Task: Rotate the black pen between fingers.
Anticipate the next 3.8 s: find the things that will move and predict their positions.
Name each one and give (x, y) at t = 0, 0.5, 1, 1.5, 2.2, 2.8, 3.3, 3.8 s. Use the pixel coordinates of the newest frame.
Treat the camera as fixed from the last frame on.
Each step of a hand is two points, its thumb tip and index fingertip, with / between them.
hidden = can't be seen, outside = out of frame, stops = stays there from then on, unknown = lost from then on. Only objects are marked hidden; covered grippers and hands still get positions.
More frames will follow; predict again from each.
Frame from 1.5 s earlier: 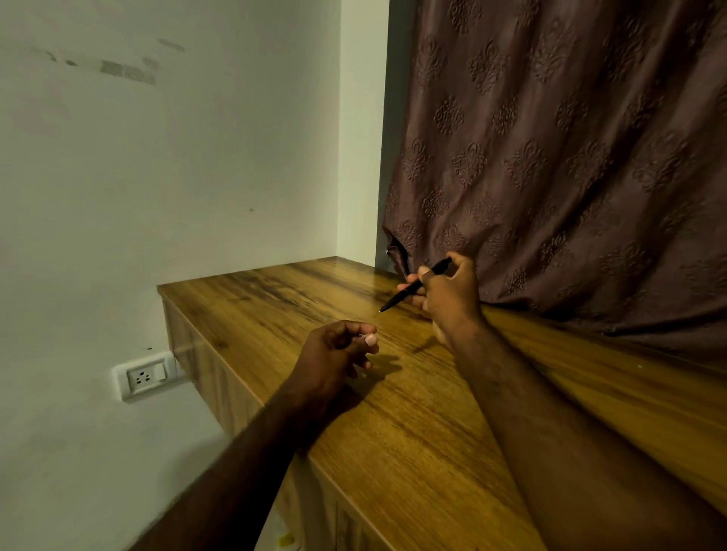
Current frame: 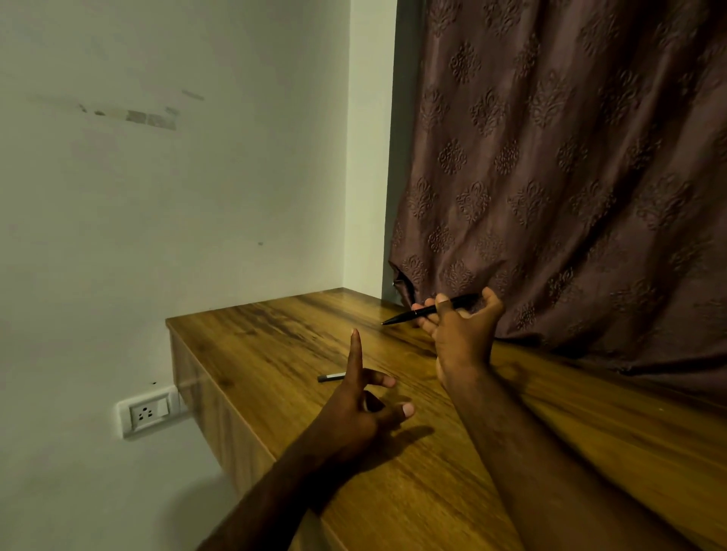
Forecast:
black pen: (432, 309) (432, 312) (429, 313) (426, 314) (414, 319) (390, 368) (352, 386) (355, 385)
left hand: (416, 400)/(353, 323) (415, 401)/(354, 322) (413, 399)/(354, 322) (414, 398)/(360, 322) (417, 406)/(360, 330) (350, 377)/(353, 383) (329, 391)/(317, 390) (319, 391)/(318, 390)
right hand: (439, 299)/(476, 286) (445, 301)/(475, 290) (441, 301)/(472, 292) (438, 301)/(468, 291) (420, 305)/(454, 288) (394, 360)/(411, 360) (357, 393)/(379, 391) (382, 385)/(370, 378)

